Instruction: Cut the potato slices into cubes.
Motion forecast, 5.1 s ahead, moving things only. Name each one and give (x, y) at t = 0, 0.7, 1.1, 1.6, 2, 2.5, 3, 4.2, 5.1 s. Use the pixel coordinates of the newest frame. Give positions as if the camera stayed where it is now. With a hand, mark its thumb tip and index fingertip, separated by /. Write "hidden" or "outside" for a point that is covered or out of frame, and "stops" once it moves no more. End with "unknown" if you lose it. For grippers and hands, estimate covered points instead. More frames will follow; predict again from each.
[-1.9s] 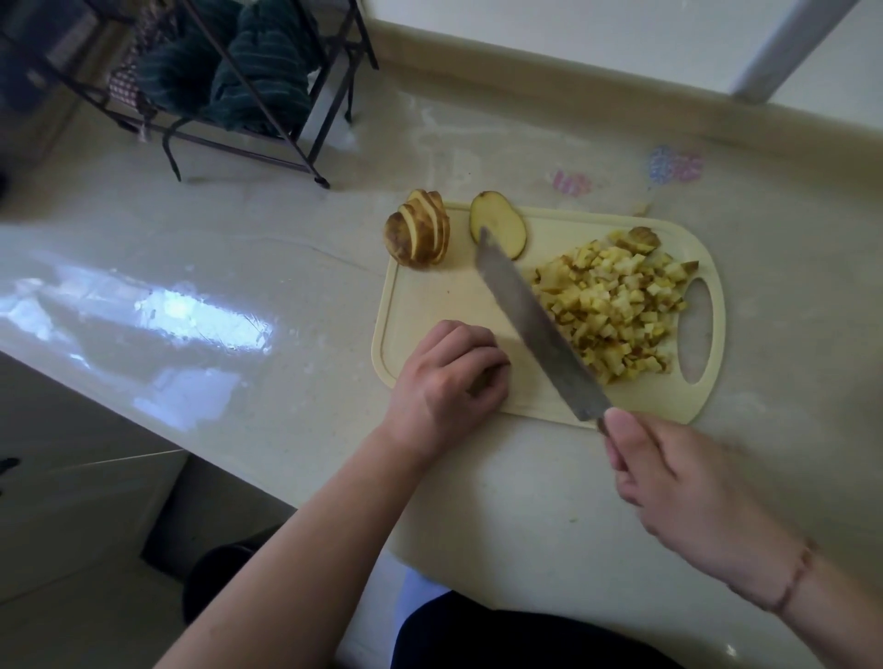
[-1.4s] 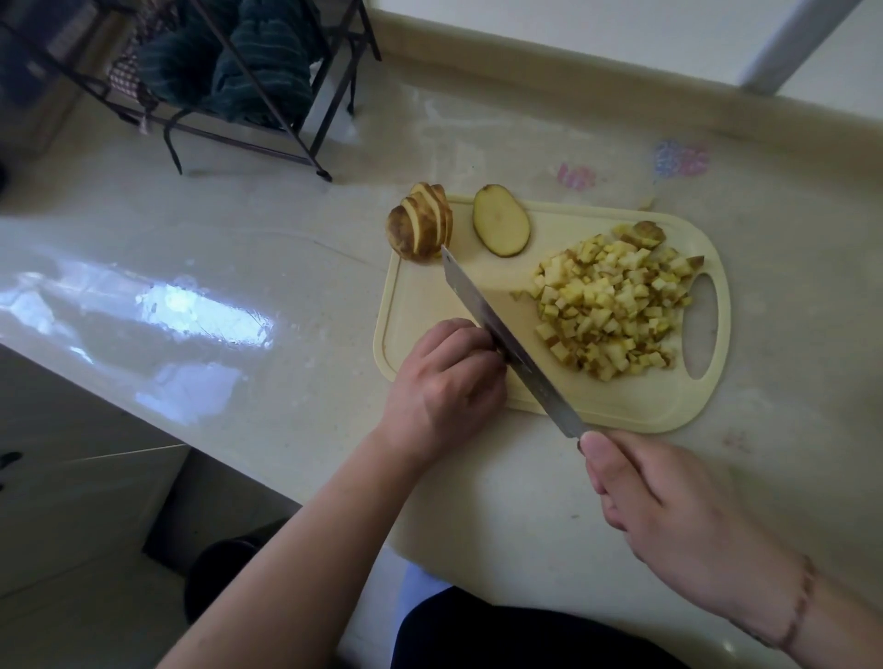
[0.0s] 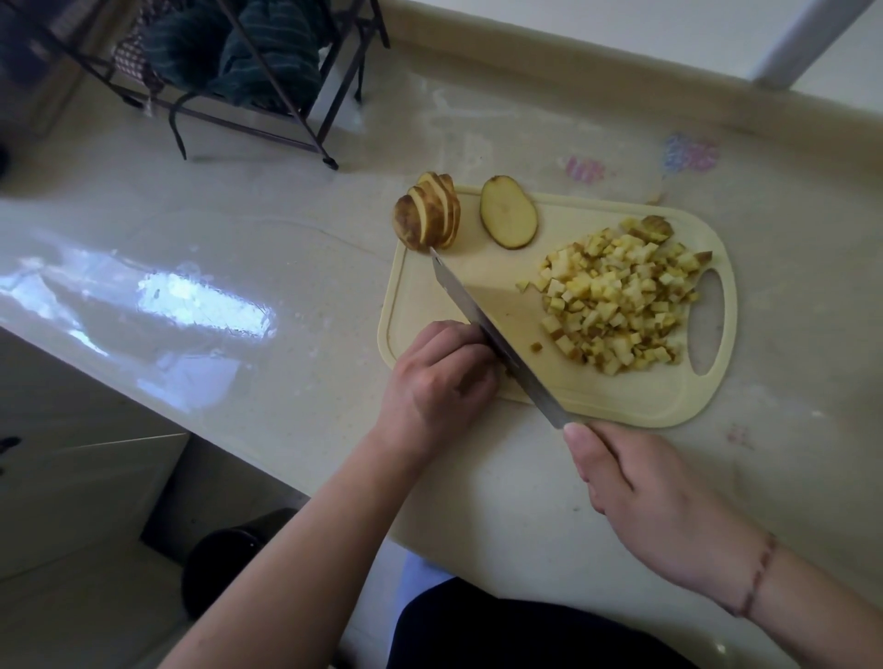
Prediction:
cleaver with wooden handle: (513, 356) (586, 323) (622, 333) (596, 352) (583, 351) (587, 353) (598, 374) (582, 348) (528, 331)
oval potato slice: (508, 211) (508, 211) (508, 211) (508, 211) (508, 211) (508, 211) (514, 221) (479, 324) (497, 331)
left hand: (481, 349)/(484, 350) (519, 329)/(519, 328) (486, 327)/(504, 317) (585, 332)/(570, 312) (615, 295)/(587, 282) (654, 305)/(621, 234) (498, 220)/(526, 182) (495, 350)/(486, 289) (501, 351)/(498, 324)
right hand: (577, 427)/(599, 482) (655, 410)/(652, 469) (707, 419)/(704, 426) (617, 405)/(661, 400) (608, 401)/(656, 388) (615, 403)/(661, 383) (710, 486)/(682, 434) (624, 414)/(615, 476) (569, 417)/(562, 469)

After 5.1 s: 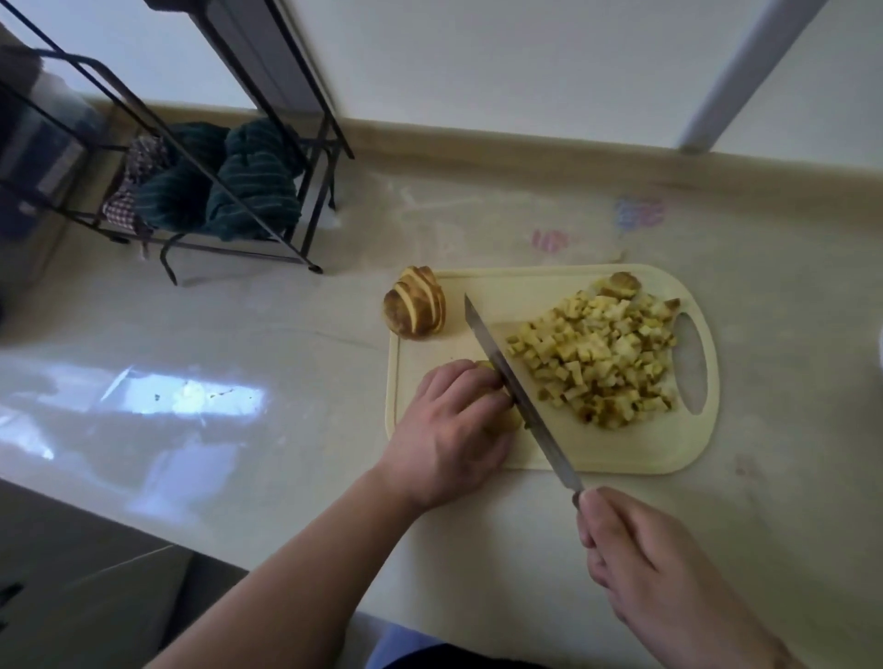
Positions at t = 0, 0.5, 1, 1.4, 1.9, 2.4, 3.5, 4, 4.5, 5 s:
cleaver with wooden handle: (531, 411) (546, 435) (530, 388) (515, 408) (530, 406) (526, 431) (521, 427) (518, 398) (505, 420) (504, 406)
left hand: (507, 422)/(500, 396) (507, 420)/(504, 395) (504, 420)/(501, 394) (506, 420)/(504, 393) (501, 420)/(491, 399) (500, 419)/(496, 392) (494, 418)/(487, 397) (495, 418)/(486, 397) (488, 421)/(479, 400) (488, 420)/(477, 400)
right hand: (588, 499)/(590, 540) (610, 526)/(602, 562) (583, 458)/(588, 517) (555, 494)/(562, 535) (578, 500)/(583, 542) (588, 530)/(570, 553) (569, 522)/(574, 559) (564, 486)/(575, 538) (557, 514)/(570, 561) (556, 490)/(564, 542)

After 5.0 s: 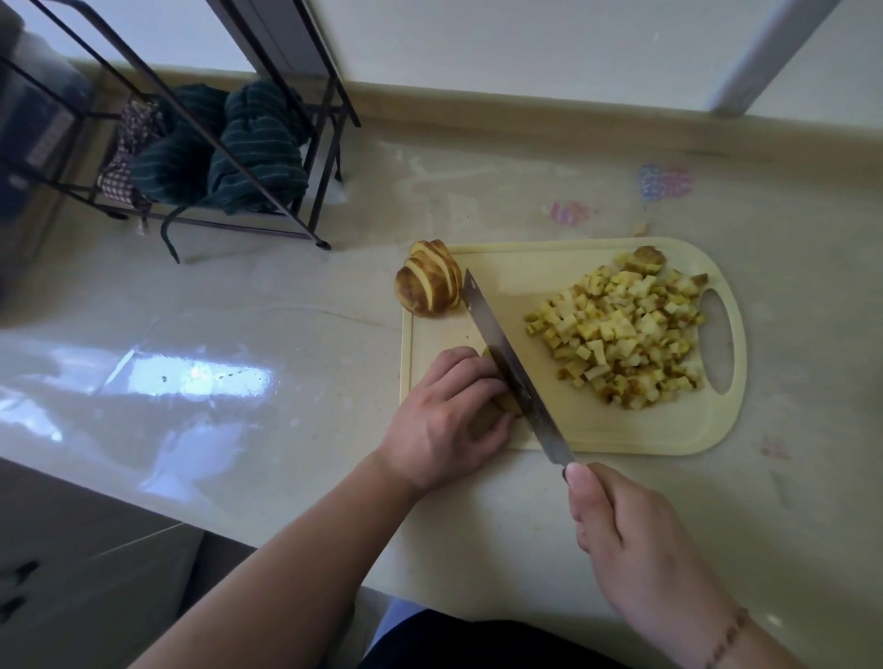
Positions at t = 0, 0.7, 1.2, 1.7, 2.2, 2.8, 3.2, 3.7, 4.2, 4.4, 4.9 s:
cleaver with wooden handle: (524, 386) (525, 401) (513, 387) (537, 398) (510, 459) (525, 483) (616, 545) (617, 430) (558, 371) (560, 373) (547, 378)
oval potato slice: (499, 386) (497, 388) (494, 389) (514, 391) (486, 410) (505, 407) (503, 405) (500, 374) stops
left hand: (504, 400)/(492, 380) (497, 397)/(488, 389) (483, 391)/(490, 387) (510, 389)/(509, 384) (494, 425)/(473, 359) (505, 425)/(485, 387) (503, 432)/(508, 357) (504, 402)/(478, 358) (510, 408)/(485, 359) (503, 407)/(479, 358) (506, 398)/(479, 349)
right hand: (582, 473)/(587, 524) (582, 495)/(593, 529) (569, 467)/(582, 518) (605, 483)/(620, 526) (555, 503)/(600, 499) (586, 533)/(633, 531) (727, 611)/(749, 585) (722, 554)/(691, 555) (618, 451)/(622, 497) (620, 445)/(622, 500) (599, 467)/(605, 510)

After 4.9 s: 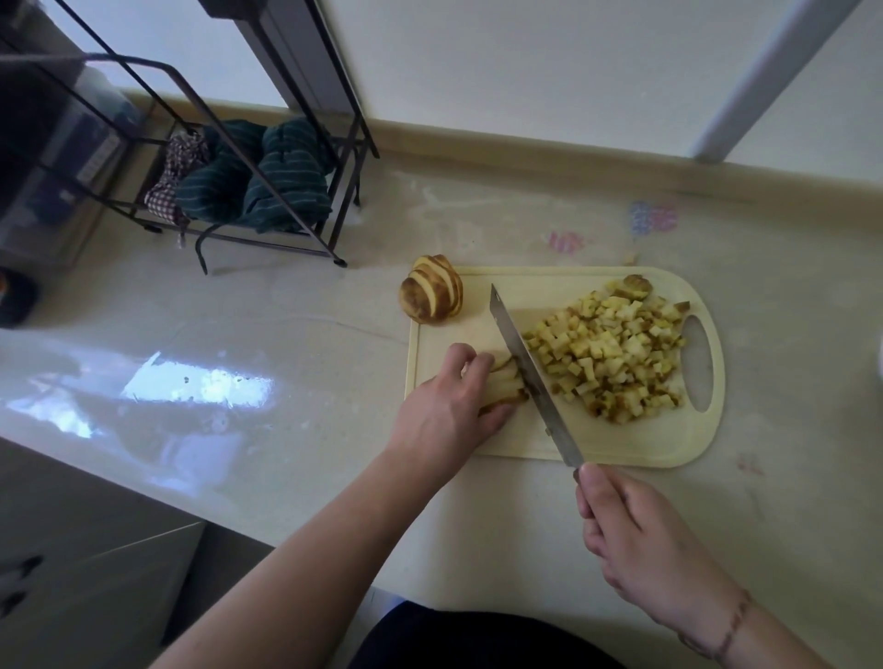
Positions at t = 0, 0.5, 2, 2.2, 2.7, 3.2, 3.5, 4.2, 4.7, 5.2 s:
cleaver with wooden handle: (541, 390) (551, 391) (543, 402) (543, 414) (547, 399) (533, 421) (536, 431) (530, 423) (517, 415) (548, 399)
oval potato slice: (501, 383) (506, 392) (506, 407) (505, 408) (502, 410) (490, 420) (489, 420) (481, 427) (480, 425) (481, 412)
left hand: (504, 409)/(480, 363) (519, 412)/(488, 365) (508, 397)/(503, 394) (506, 395)/(505, 391) (508, 399)/(505, 394) (499, 404)/(495, 398) (501, 406)/(498, 396) (493, 411)/(485, 403) stops
right hand: (584, 471)/(591, 514) (601, 463)/(604, 515) (596, 483)/(606, 528) (600, 495)/(610, 535) (608, 473)/(616, 529) (592, 503)/(608, 550) (594, 513)/(607, 563) (590, 507)/(601, 542) (568, 480)/(583, 543) (601, 476)/(617, 526)

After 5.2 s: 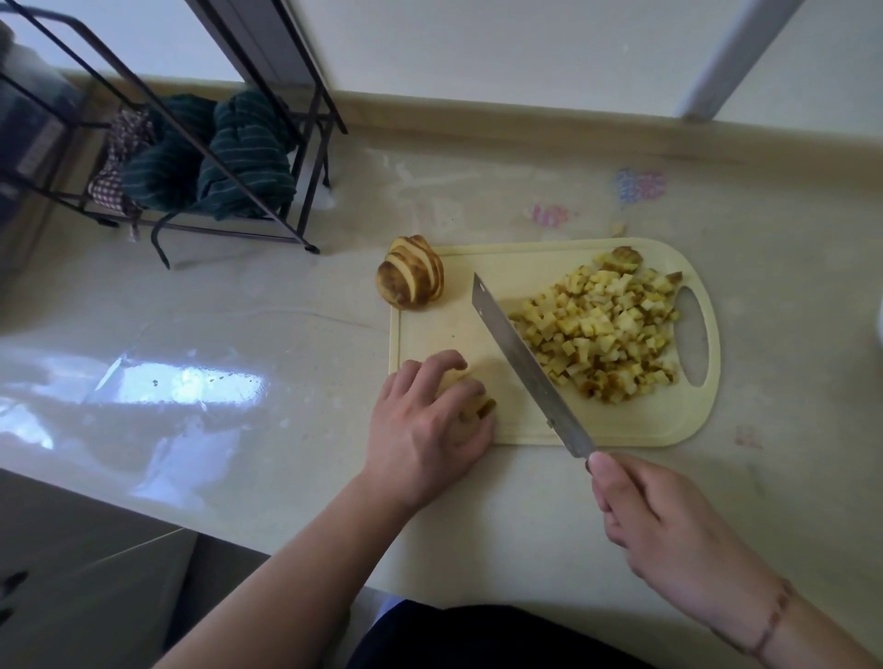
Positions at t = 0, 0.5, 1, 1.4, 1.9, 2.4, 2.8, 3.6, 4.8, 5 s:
cleaver with wooden handle: (538, 382) (533, 377) (518, 389) (535, 419) (538, 375) (512, 401) (503, 380) (502, 406) (582, 362) (608, 363)
oval potato slice: (469, 399) (483, 385) hidden hidden hidden hidden hidden hidden hidden hidden
left hand: (489, 410)/(471, 387) (493, 390)/(481, 359) (488, 379)/(487, 375) (486, 383)/(490, 377) (490, 381)/(487, 378) (480, 379)/(479, 378) (480, 381)/(479, 380) (473, 386)/(469, 385) (517, 351)/(516, 346) (496, 351)/(504, 348)
right hand: (597, 461)/(615, 510) (591, 453)/(603, 498) (578, 470)/(598, 512) (595, 509)/(616, 544) (594, 450)/(598, 498) (570, 485)/(584, 522) (560, 456)/(578, 506) (560, 491)/(576, 525) (656, 446)/(654, 496) (699, 444)/(710, 478)

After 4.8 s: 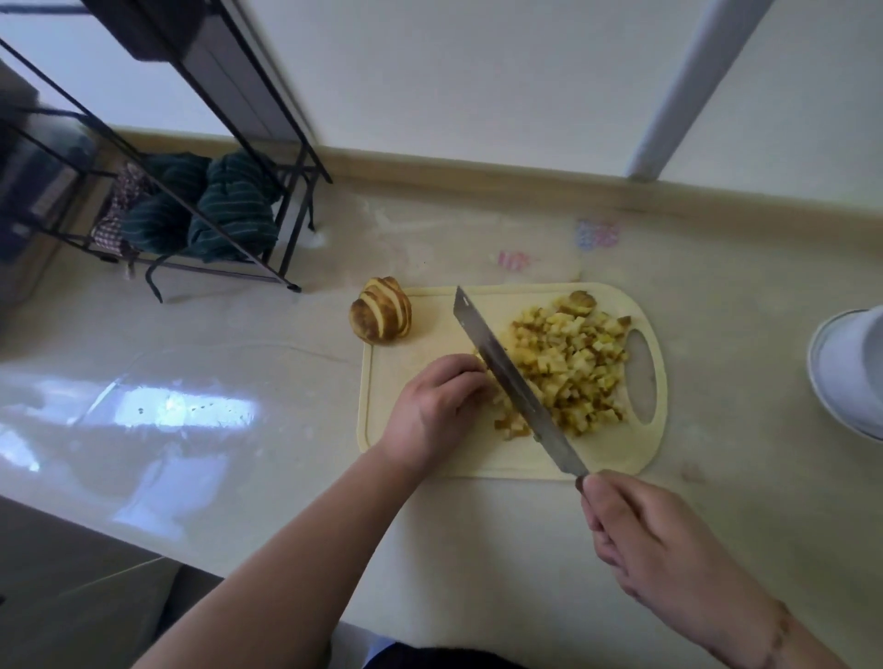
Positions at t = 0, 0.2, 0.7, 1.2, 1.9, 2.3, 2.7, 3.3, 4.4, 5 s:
cleaver with wooden handle: (527, 400) (549, 402) (592, 445) (574, 436) (572, 431) (571, 428) (570, 420) (629, 365) (621, 390) (545, 413)
potato slice: hidden hidden hidden hidden hidden (412, 315) (412, 315) (425, 328) (422, 396) (441, 407)
left hand: (482, 385)/(481, 380) (460, 385)/(468, 383) (543, 416)/(531, 415) (551, 350)/(549, 341) (439, 321)/(410, 256) (435, 352)/(427, 282) (430, 330)/(438, 287) (429, 332)/(445, 297) (486, 302)/(572, 331) (442, 446)/(448, 382)
right hand: (585, 482)/(592, 529) (622, 481)/(643, 513) (628, 492)/(651, 462) (611, 492)/(640, 447) unknown

